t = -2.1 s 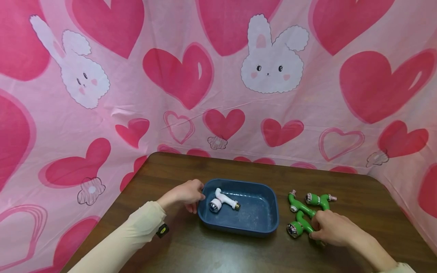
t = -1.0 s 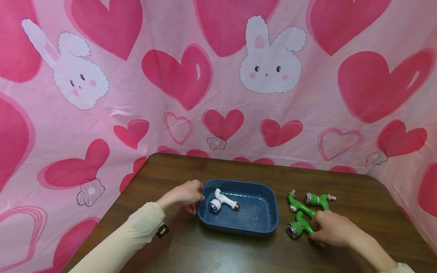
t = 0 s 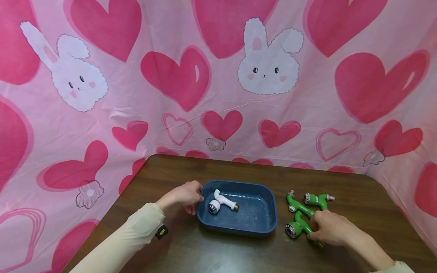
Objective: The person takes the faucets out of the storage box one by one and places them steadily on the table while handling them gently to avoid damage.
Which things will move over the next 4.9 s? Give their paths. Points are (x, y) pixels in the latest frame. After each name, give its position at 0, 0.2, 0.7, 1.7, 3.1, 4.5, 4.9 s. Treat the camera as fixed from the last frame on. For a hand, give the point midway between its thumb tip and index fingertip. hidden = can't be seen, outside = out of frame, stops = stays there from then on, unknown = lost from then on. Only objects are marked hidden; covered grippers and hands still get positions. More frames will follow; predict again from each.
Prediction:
right hand: (314, 240) (313, 239) (312, 234) (308, 222) (302, 212) (291, 203) (285, 202)

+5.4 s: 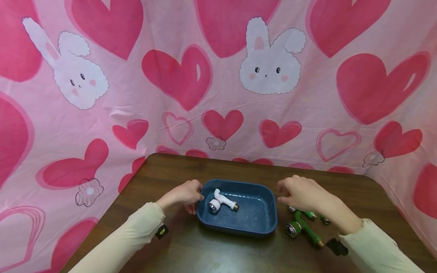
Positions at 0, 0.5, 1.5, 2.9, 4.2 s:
right hand: (279, 201) (274, 201) (266, 199) (254, 196) (248, 195)

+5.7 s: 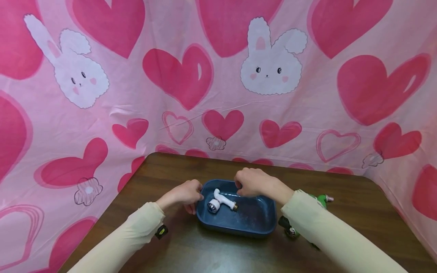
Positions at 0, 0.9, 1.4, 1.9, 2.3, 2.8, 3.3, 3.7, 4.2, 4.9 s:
right hand: (238, 194) (234, 194) (231, 195) (229, 196) (229, 196) (226, 197) (225, 200) stops

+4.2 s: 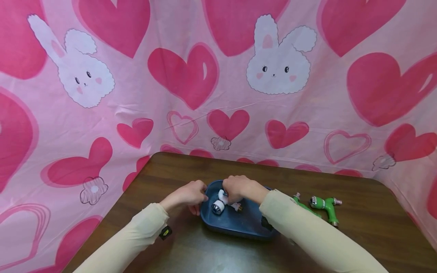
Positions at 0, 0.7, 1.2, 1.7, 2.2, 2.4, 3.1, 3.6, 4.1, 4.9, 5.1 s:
right hand: (228, 202) (228, 203) (228, 204) (228, 205) (229, 205) (229, 205) (231, 205) (232, 206) (234, 207) stops

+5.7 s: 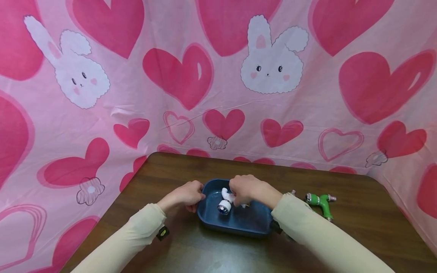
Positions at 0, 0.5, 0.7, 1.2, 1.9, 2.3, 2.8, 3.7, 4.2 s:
white faucet with chrome knob: (231, 199) (234, 197) (234, 197) (236, 197) (238, 198) (240, 198) (242, 199) (247, 199) (248, 199)
right hand: (235, 205) (238, 203) (238, 203) (240, 204) (243, 205) (245, 205) (247, 207) (252, 208) (254, 207)

